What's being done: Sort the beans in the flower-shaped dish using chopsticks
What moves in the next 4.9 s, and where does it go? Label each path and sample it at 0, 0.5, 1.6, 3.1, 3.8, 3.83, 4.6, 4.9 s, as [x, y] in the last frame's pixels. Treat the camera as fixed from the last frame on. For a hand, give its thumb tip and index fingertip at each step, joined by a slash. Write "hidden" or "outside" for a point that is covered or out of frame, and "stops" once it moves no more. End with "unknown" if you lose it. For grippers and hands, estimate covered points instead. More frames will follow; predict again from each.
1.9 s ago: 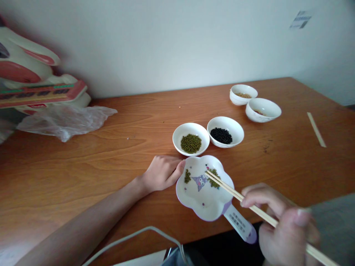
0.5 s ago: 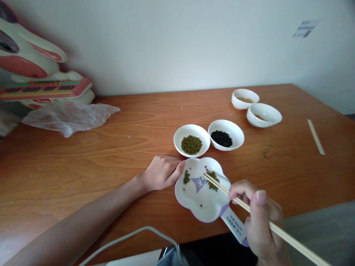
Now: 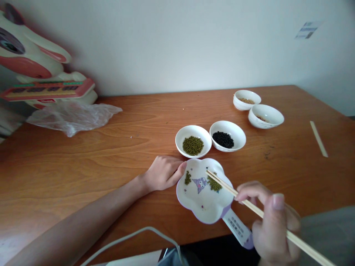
pair of wooden chopsticks: [254, 208] [251, 192] [231, 210] [228, 207] [227, 204] stops
right hand: [279, 200]/[241, 203] [278, 180]/[232, 182] [230, 192]/[214, 204] [235, 192]/[213, 203] [227, 186]/[212, 200] stops

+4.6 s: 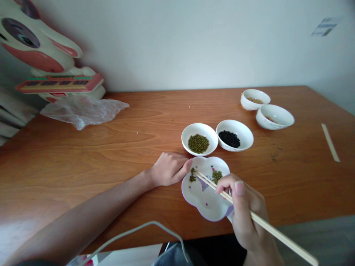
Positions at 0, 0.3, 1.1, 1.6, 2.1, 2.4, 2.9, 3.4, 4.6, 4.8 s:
pair of wooden chopsticks: [236, 203] [236, 202] [253, 196] [241, 217] [239, 215] [240, 216] [241, 214] [266, 204] [238, 210] [239, 211]
right hand: [236, 184]/[220, 198] [234, 185]/[219, 196] [279, 187]/[234, 182] [255, 212]/[228, 216] [242, 201]/[223, 211] [245, 203]/[224, 212] [244, 196]/[224, 209] [345, 235]/[253, 201] [241, 194]/[221, 208] [242, 193]/[221, 207]

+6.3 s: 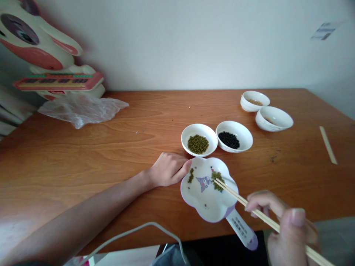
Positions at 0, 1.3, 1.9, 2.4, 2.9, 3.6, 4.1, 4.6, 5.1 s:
pair of wooden chopsticks: [264, 217] [259, 218] [260, 218] [262, 217] [255, 213] [265, 213] [264, 191] [259, 207] [253, 204]
right hand: [293, 215]/[251, 214] [273, 207]/[240, 210] [273, 205]/[241, 209] [282, 210]/[243, 210] [268, 201]/[236, 205] [299, 212]/[247, 206] [296, 175]/[239, 177] [281, 194]/[237, 198] [270, 187]/[235, 197]

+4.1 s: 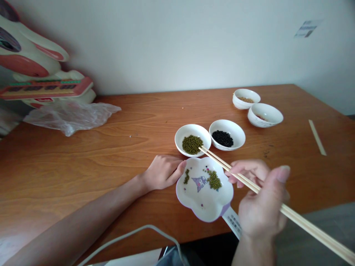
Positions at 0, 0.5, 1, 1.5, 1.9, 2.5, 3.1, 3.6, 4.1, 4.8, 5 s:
pair of wooden chopsticks: [254, 187] [250, 203] [245, 200] [246, 200] [251, 202] [255, 192] [254, 205] [249, 201] [270, 208] [265, 203] [257, 205]
right hand: [281, 170]/[230, 175] [270, 189]/[231, 195] [259, 183]/[228, 194] [257, 182]/[229, 195] [272, 188]/[235, 195] [289, 182]/[233, 180] [268, 190]/[235, 200] [259, 185]/[232, 197] [334, 221]/[253, 201] [315, 206]/[252, 198] [283, 198]/[241, 200]

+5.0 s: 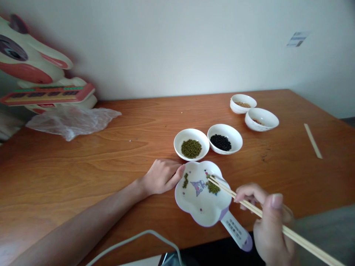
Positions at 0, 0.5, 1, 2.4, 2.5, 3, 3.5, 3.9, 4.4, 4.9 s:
pair of wooden chopsticks: [254, 209] [249, 209] [247, 207] [249, 208] [250, 208] [248, 207] [246, 206] [253, 207] [246, 193] [262, 216]
right hand: [278, 201]/[239, 204] [263, 195]/[234, 204] [264, 194]/[231, 204] [274, 208]/[238, 204] [274, 208]/[237, 203] [264, 200]/[233, 202] [260, 195]/[232, 200] [286, 206]/[241, 203] [286, 190]/[227, 181] [288, 206]/[247, 207]

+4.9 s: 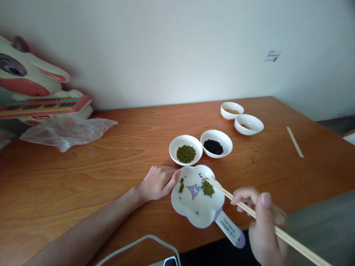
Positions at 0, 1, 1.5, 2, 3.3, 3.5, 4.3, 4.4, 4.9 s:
pair of wooden chopsticks: [249, 211] [243, 211] [242, 211] [242, 209] [240, 209] [238, 209] [245, 206] [234, 195] [244, 218]
right hand: [268, 199]/[237, 205] [252, 196]/[228, 206] [249, 195]/[228, 204] [246, 195]/[227, 203] [246, 196]/[224, 204] [245, 195]/[225, 205] [288, 210]/[229, 199] [259, 190]/[218, 186] [265, 209]/[233, 211]

